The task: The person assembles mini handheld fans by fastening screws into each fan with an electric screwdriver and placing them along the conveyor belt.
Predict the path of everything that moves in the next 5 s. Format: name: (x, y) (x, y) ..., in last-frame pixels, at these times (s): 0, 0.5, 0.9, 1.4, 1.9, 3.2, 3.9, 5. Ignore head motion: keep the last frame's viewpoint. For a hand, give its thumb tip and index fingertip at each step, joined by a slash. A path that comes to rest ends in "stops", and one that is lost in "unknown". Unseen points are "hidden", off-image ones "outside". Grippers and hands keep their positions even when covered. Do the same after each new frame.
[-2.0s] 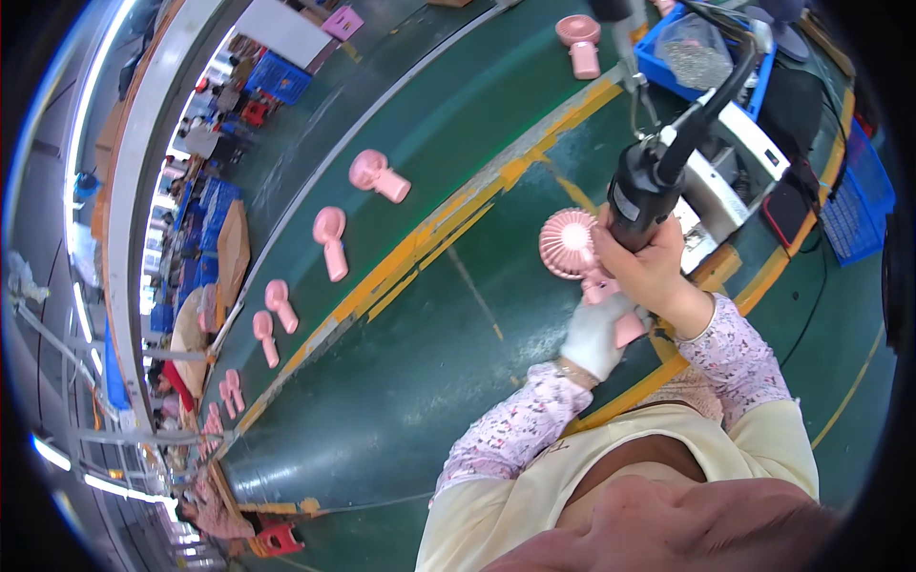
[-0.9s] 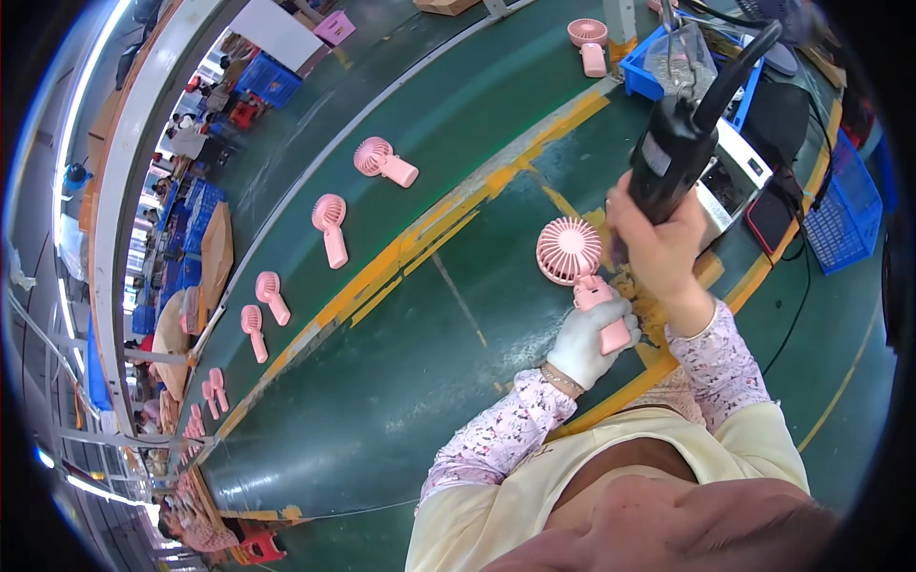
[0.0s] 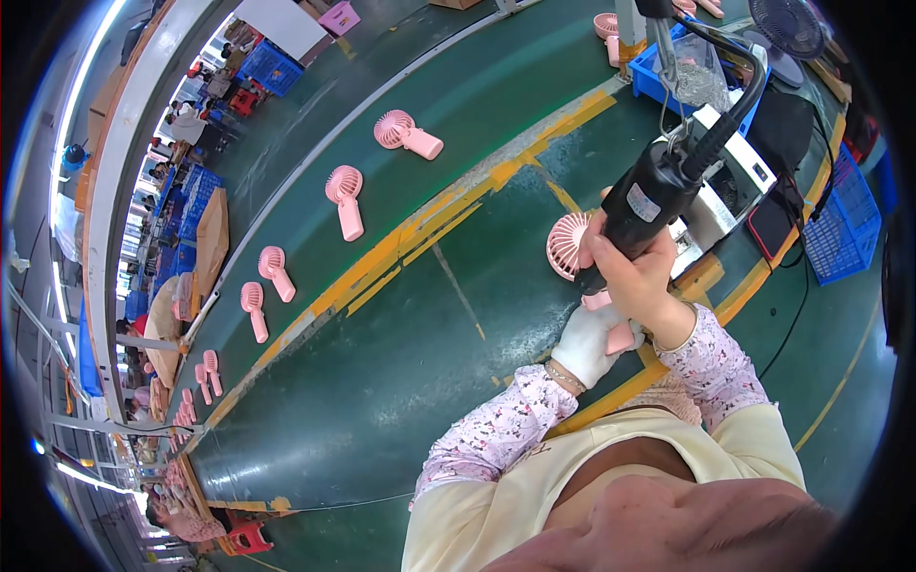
black electric screwdriver: (644, 204) (664, 200) (658, 199) (635, 212) (683, 185) (664, 176) (639, 202) (665, 193)
pink handheld fan: (581, 269) (596, 268) (597, 267) (590, 265) (594, 176) (596, 24) stops
pink handheld fan: (406, 134) (406, 134) (406, 134) (406, 134) (406, 134) (587, 263) (582, 267) (578, 267)
left hand: (638, 323)/(637, 304) (639, 326)/(639, 307) (640, 335)/(641, 315) (636, 324)/(636, 311) (590, 247)/(588, 231) (611, 329)/(620, 312) (618, 320)/(619, 303) (613, 310)/(613, 301)
right hand: (593, 242)/(604, 190) (612, 230)/(625, 182) (606, 233)/(618, 184) (591, 245)/(598, 209) (624, 226)/(636, 185) (614, 205)/(636, 164) (590, 225)/(612, 194) (609, 220)/(629, 180)

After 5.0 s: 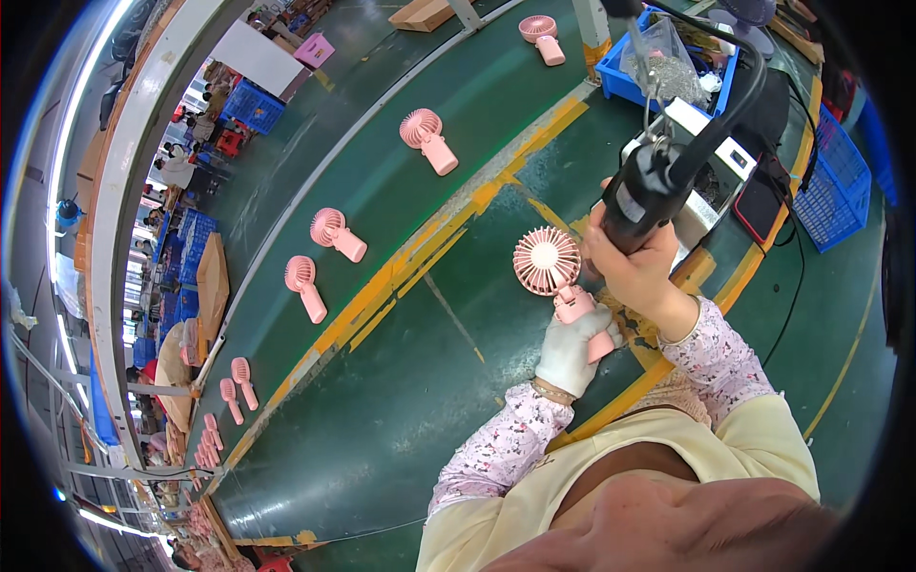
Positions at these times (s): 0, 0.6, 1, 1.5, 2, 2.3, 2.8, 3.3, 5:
black electric screwdriver: (643, 197) (606, 220) (592, 232) (645, 147) (616, 205) (589, 222) (612, 221) (559, 228) (643, 159)
pink handheld fan: (563, 285) (572, 289) (579, 288) (599, 281) (576, 278) (572, 276) (580, 110) (580, 16) (580, 16)
pink handheld fan: (428, 140) (428, 140) (428, 140) (428, 140) (428, 140) (428, 140) (428, 140) (505, 80) (591, 273)
left hand: (606, 319)/(606, 309) (613, 335)/(612, 317) (613, 330)/(615, 324) (606, 311)/(603, 297) (635, 340)/(629, 314) (631, 341)/(628, 318) (552, 172)/(542, 160) (504, 116)/(488, 111) (616, 324)/(614, 307)
right hand: (589, 233)/(604, 190) (568, 258)/(580, 219) (563, 287)/(561, 235) (604, 188)/(634, 145) (565, 247)/(581, 215) (555, 263)/(568, 226) (587, 278)/(591, 213) (564, 270)/(572, 207) (595, 196)/(622, 154)

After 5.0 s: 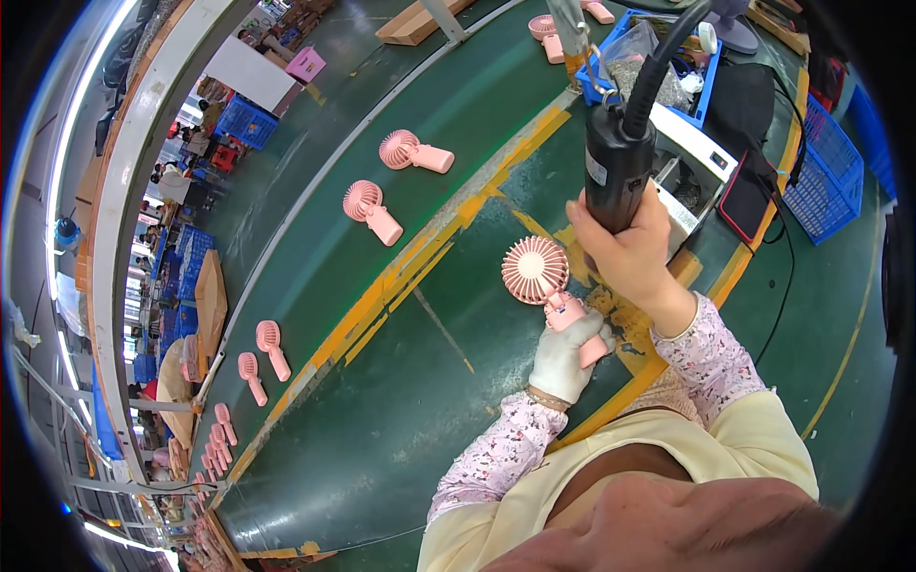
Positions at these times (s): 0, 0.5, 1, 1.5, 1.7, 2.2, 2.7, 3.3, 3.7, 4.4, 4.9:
black electric screwdriver: (617, 169) (583, 230) (602, 225) (611, 202) (595, 217) (603, 228) (533, 279) (580, 224) (615, 162) (567, 233) (609, 212)
pink handheld fan: (551, 292) (546, 300) (549, 298) (550, 301) (545, 302) (556, 288) (535, 37) stops
pink handheld fan: (414, 153) (414, 153) (414, 153) (414, 153) (414, 153) (414, 153) (443, 99) (380, 187) (540, 292) (537, 314) (543, 321)
left hand: (602, 331)/(599, 314) (603, 340)/(605, 327) (605, 336)/(604, 322) (624, 340)/(619, 319) (624, 345)/(617, 318) (612, 346)/(613, 323) (506, 86)/(487, 86) (406, 193)/(406, 194) (565, 325)/(559, 304) (601, 341)/(602, 322) (593, 331)/(592, 321)
right hand: (570, 208)/(595, 165) (544, 264)/(562, 230) (562, 256)/(579, 203) (556, 245)/(574, 215) (542, 265)/(558, 236) (558, 267)/(561, 226) (537, 311)/(541, 243) (553, 259)/(571, 199) (569, 210)/(594, 173) (534, 274)/(549, 229) (561, 249)/(585, 188)

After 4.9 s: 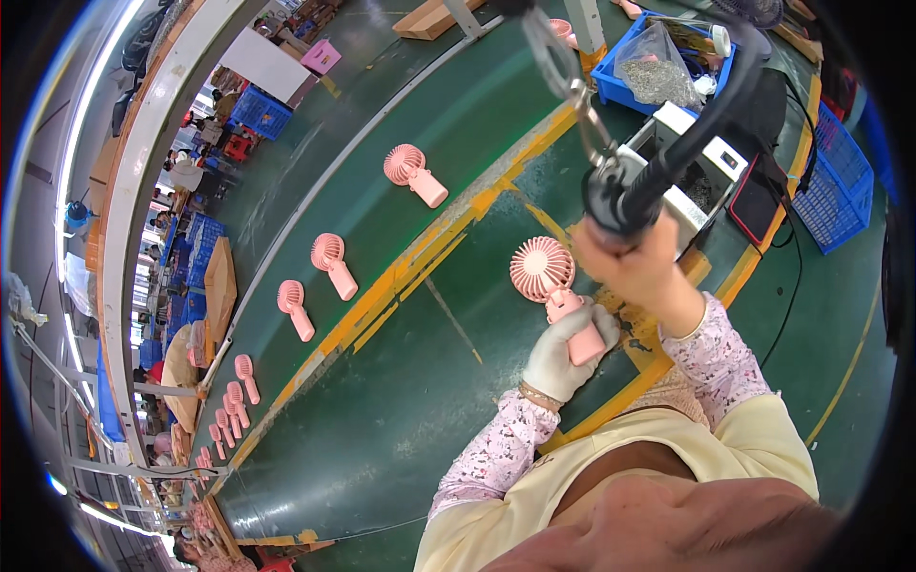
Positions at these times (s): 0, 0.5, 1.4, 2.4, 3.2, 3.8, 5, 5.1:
black electric screwdriver: (620, 204) (612, 205) (630, 196) (565, 205) (619, 182) (572, 230) (572, 222) (569, 223)
pink handheld fan: (557, 292) (551, 291) (533, 212) (578, 26) stops
pink handheld fan: (414, 173) (414, 173) (414, 173) (539, 253) (564, 294) (561, 302) (548, 294) (548, 294)
left hand: (601, 324)/(601, 314) (621, 338)/(621, 312) (560, 242)/(551, 231) (513, 266)/(541, 243) (611, 338)/(611, 320) (613, 339)/(618, 325) (624, 344)/(622, 321) (624, 344)/(622, 322)
right hand: (573, 239)/(597, 180) (562, 248)/(579, 216) (579, 244)/(586, 190) (550, 248)/(560, 201) (571, 228)/(587, 197) (546, 280)/(552, 234) (536, 269)/(552, 235) (535, 269)/(551, 235)

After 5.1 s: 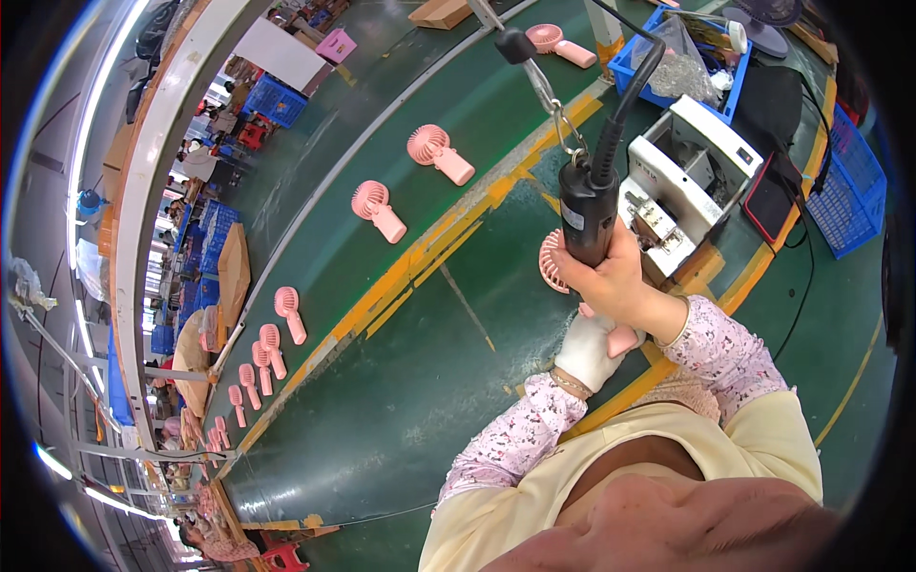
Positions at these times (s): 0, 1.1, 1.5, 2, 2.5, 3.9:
black electric screwdriver: (588, 212) (641, 139) (634, 170) (588, 214) (643, 174) (641, 182)
pink handheld fan: (567, 279) (575, 26) stops
pink handheld fan: (439, 153) (504, 147) (579, 276) (572, 281) (592, 277) (563, 200)
left hand: (638, 337)/(638, 315) (501, 188)/(503, 175) (604, 305)/(600, 293) (613, 327)/(620, 322) (610, 298)/(608, 290) (573, 233)/(572, 220)
right hand: (554, 257)/(570, 223) (609, 178)/(638, 135) (582, 219)/(599, 186) (559, 251)/(574, 202) (598, 208)/(629, 155) (589, 236)/(600, 189)

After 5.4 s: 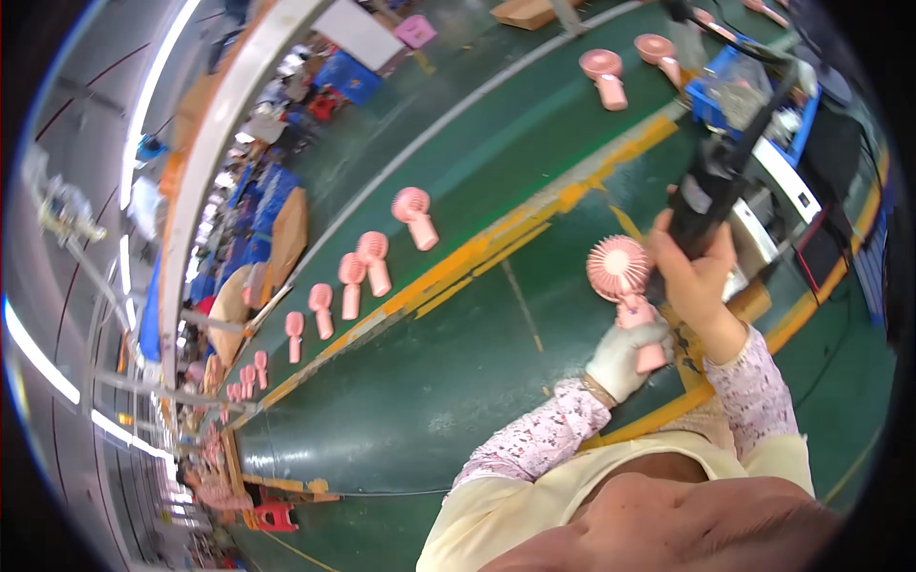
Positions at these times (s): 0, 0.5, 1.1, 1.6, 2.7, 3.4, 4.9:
black electric screwdriver: (704, 197) (677, 207) (665, 235) (716, 176) (649, 234) (630, 236) (689, 212)
pink handheld fan: (627, 293) (631, 292) (626, 298) (629, 299) (625, 296) (533, 130) (533, 130)
pink handheld fan: (415, 216) (415, 216) (415, 216) (415, 216) (415, 216) (477, 158) (652, 285)
left hand: (664, 344)/(665, 330) (666, 349)/(668, 335) (665, 331)/(663, 330) (660, 324)/(660, 319) (676, 357)/(677, 338) (511, 166)/(496, 157) (666, 359)/(674, 347)
right hand: (655, 234)/(672, 195) (636, 244)/(654, 219) (632, 272)/(638, 238) (678, 205)/(692, 187) (614, 269)/(627, 238) (615, 281)/(624, 232) (642, 245)/(661, 218)

